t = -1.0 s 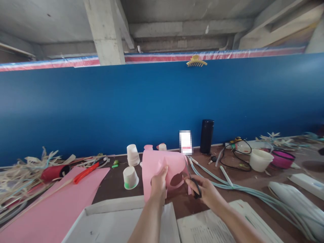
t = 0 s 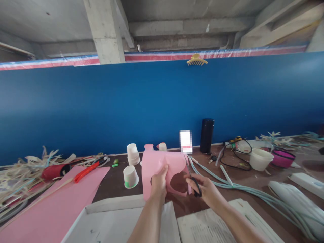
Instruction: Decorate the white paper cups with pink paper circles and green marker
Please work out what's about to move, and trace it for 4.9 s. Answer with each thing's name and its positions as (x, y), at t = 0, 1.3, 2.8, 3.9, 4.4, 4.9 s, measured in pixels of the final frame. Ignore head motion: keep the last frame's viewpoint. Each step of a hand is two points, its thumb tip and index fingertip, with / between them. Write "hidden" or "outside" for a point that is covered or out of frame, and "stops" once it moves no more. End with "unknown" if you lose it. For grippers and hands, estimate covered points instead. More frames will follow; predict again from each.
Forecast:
right hand: (186, 178)/(185, 179) (186, 179)/(184, 180) (188, 180)/(185, 181) (186, 180)/(186, 186) (188, 186)/(187, 190) (189, 188)/(188, 193)

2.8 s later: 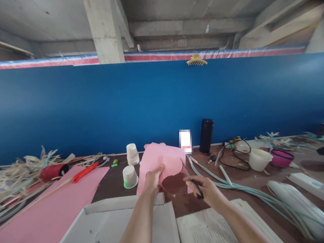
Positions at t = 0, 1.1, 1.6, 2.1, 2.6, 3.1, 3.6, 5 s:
pink paper sheet with cut-out holes: (159, 162) hidden (159, 167) (156, 171) stops
black-handled scissors: (192, 180) (192, 182) (190, 185) (191, 183) (185, 190) (185, 188) (189, 188) (187, 186)
right hand: (187, 180)/(184, 181) (185, 180)/(186, 186) (187, 186)/(186, 190) (188, 188)/(188, 192) (181, 194)/(183, 200) (181, 193)/(179, 195) (184, 190)/(183, 196) (181, 190)/(179, 193)

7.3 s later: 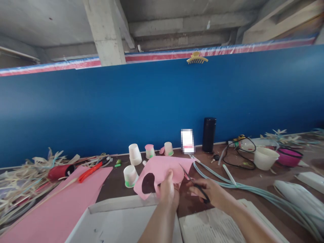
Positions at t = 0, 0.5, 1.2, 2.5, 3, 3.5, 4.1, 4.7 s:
pink paper sheet with cut-out holes: (163, 167) (164, 164) (166, 164) (168, 163) (170, 163) (172, 165) (174, 168) (169, 162)
left hand: (174, 169)/(174, 167) (169, 167)/(168, 164) (169, 167)/(168, 164) (165, 165)/(164, 162) (165, 165)/(167, 164) (167, 166)/(168, 164) (167, 165)/(168, 165) (165, 166)/(165, 166)
right hand: (189, 188)/(187, 188) (190, 187)/(187, 189) (190, 187)/(186, 186) (190, 191)/(189, 195) (189, 191)/(186, 192) (190, 192)/(186, 192) (190, 194)/(186, 192) (189, 194)/(189, 198)

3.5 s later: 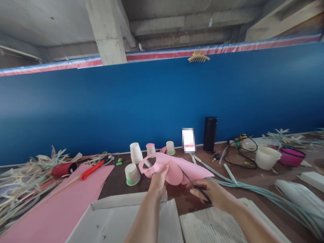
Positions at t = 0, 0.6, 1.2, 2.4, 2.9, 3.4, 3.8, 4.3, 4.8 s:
pink paper sheet with cut-out holes: (173, 164) (175, 166) (170, 160) (175, 161) (175, 161) (179, 161) (182, 160) (181, 161) (178, 160)
left hand: (168, 164)/(169, 163) (168, 164)/(169, 164) (166, 165)/(166, 165) (167, 164)/(168, 164) (173, 172)/(172, 164) unknown
right hand: (191, 190)/(187, 190) (191, 192)/(187, 191) (190, 193)/(190, 196) (189, 193)/(189, 197) (189, 190)/(188, 194) (185, 187)/(185, 190) (185, 188)/(185, 192) (185, 188)/(186, 193) (185, 187)/(184, 189)

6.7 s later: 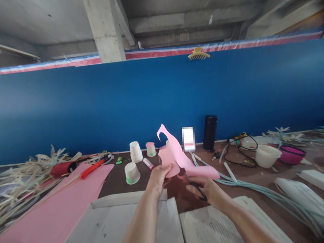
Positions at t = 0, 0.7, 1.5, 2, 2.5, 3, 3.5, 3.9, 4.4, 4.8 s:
pink paper sheet with cut-out holes: (180, 158) (180, 158) (181, 158) (181, 159) (182, 159) (184, 161) (186, 161) (190, 161) stops
left hand: (172, 164)/(171, 166) (171, 163)/(171, 165) (174, 170)/(172, 170) (174, 170)/(172, 169) (173, 169)/(172, 168) (171, 166)/(170, 165) (175, 165)/(173, 165) (178, 167)/(177, 168) stops

